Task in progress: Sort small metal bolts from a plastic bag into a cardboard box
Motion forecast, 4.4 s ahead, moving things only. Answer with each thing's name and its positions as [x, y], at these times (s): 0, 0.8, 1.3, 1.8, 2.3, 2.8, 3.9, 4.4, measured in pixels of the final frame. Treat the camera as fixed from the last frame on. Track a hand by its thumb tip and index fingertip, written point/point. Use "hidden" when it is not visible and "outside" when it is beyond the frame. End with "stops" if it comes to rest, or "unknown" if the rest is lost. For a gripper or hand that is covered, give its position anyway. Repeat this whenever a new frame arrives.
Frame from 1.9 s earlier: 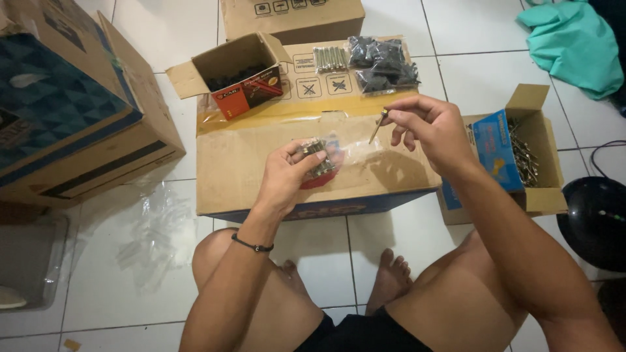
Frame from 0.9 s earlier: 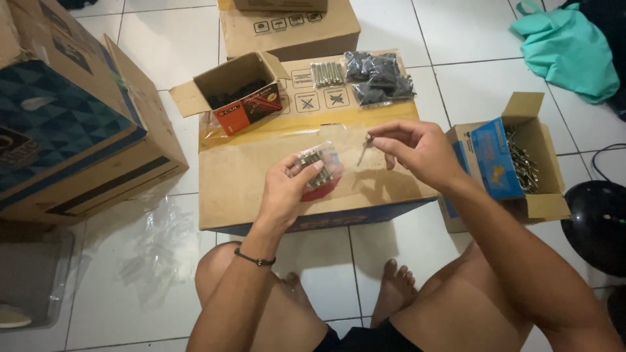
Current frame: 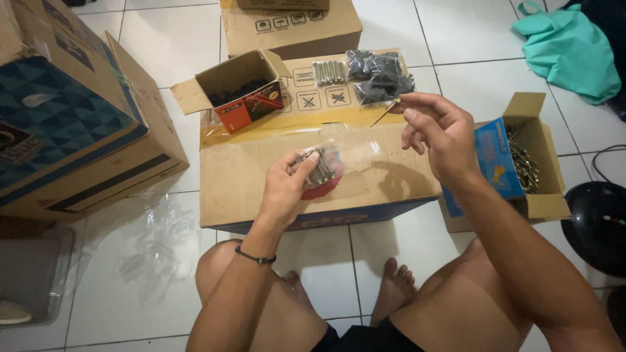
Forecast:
clear plastic bag of bolts: [321, 165] [321, 167] [327, 167] [317, 165] [319, 165] [320, 164] [317, 161] [323, 150]
long metal bolt: [384, 112] [367, 145] [345, 152] hidden hidden hidden hidden hidden
left hand: [313, 157]/[314, 151] [312, 153]/[316, 149] [321, 158]/[321, 149] [315, 155]/[314, 147] [316, 158]/[317, 149] [316, 158]/[318, 151] [312, 154]/[314, 147] [314, 143]/[323, 138]
right hand: [409, 110]/[404, 95] [374, 143]/[373, 125] [364, 170]/[348, 142] [378, 172]/[372, 152] [401, 279]/[412, 264] [413, 275]/[395, 258] [511, 147]/[521, 155] [508, 157]/[520, 161]

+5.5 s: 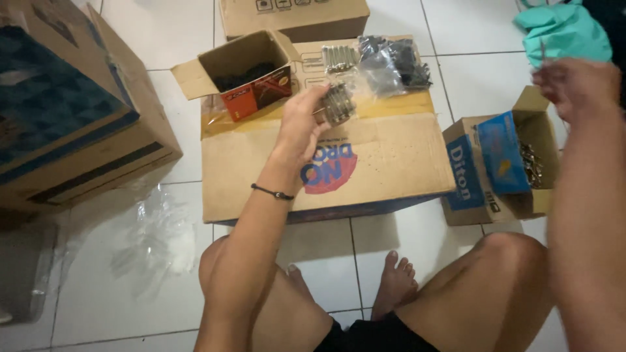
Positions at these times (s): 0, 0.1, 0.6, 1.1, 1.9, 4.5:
clear plastic bag of bolts: [337, 102] [336, 99] [331, 100] [328, 103] [333, 107] [335, 130]
long metal bolt: [543, 53] [505, 38] [404, 75] [418, 59] [400, 71] hidden
left hand: [327, 87]/[337, 89] [323, 84]/[333, 84] [318, 85]/[329, 86] [314, 87]/[327, 90] [320, 92]/[335, 97] [348, 123]/[337, 117]
right hand: [538, 70]/[549, 68] [516, 49]/[521, 41] [410, 62]/[416, 51] [420, 66]/[419, 38] [400, 75]/[404, 64] unknown

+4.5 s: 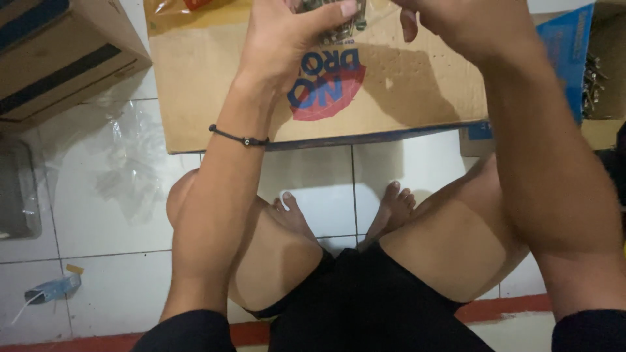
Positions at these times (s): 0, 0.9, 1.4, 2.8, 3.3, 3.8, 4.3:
clear plastic bag of bolts: [335, 18] outside outside outside outside [351, 6] [351, 11]
left hand: [355, 6]/outside [359, 3]/outside outside outside [344, 4]/outside [355, 12]/outside [361, 23]/outside

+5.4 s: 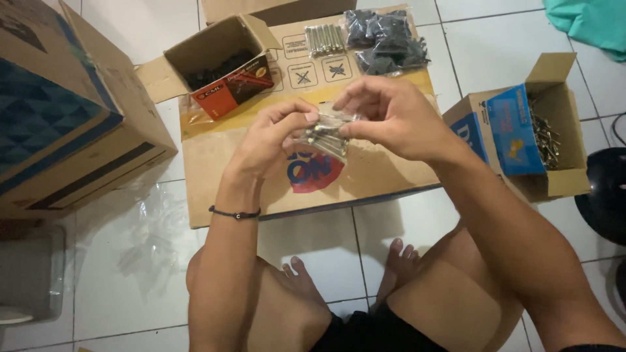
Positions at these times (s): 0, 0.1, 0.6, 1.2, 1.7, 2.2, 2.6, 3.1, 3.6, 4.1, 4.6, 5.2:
clear plastic bag of bolts: [327, 135] [330, 127] [337, 132] [336, 133] [334, 126] [337, 122] [343, 134] [342, 131] [331, 130] [336, 143] [330, 131] [331, 131]
left hand: [318, 115]/[322, 112] [319, 114]/[323, 108] [332, 135]/[332, 120] [331, 139]/[333, 121] [332, 135]/[331, 92] [333, 130]/[331, 94] [336, 136]/[338, 111] [335, 129]/[337, 103] [336, 125]/[334, 104] [347, 143]/[345, 119] [340, 122]/[333, 102] [340, 118]/[332, 99]
right hand: [339, 132]/[336, 102] [341, 124]/[339, 94] [347, 141]/[340, 125] [349, 139]/[347, 131] [347, 135]/[348, 131] [350, 125]/[348, 114] [363, 130]/[352, 130] [366, 116]/[360, 109] [353, 115]/[352, 102] [358, 135]/[352, 120] [350, 114]/[351, 100] [363, 126]/[349, 115]

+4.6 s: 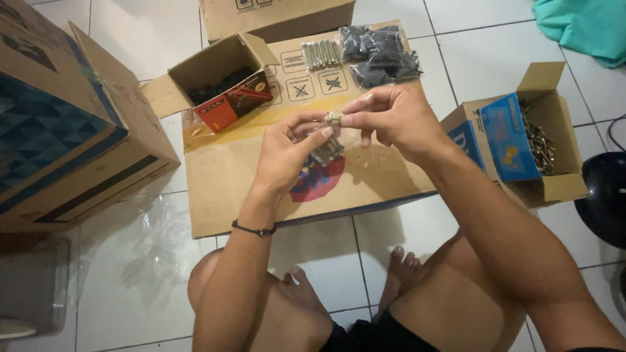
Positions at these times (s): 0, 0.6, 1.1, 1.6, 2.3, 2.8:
left hand: [336, 133]/[329, 115] [336, 129]/[328, 111] [330, 124]/[322, 106] [329, 123]/[321, 105] [326, 121]/[319, 103] [327, 129]/[319, 105]
right hand: [345, 126]/[346, 112] [357, 137]/[344, 126] [364, 124]/[354, 112] [352, 121]/[341, 117] [348, 131]/[353, 117] [345, 140]/[344, 126]

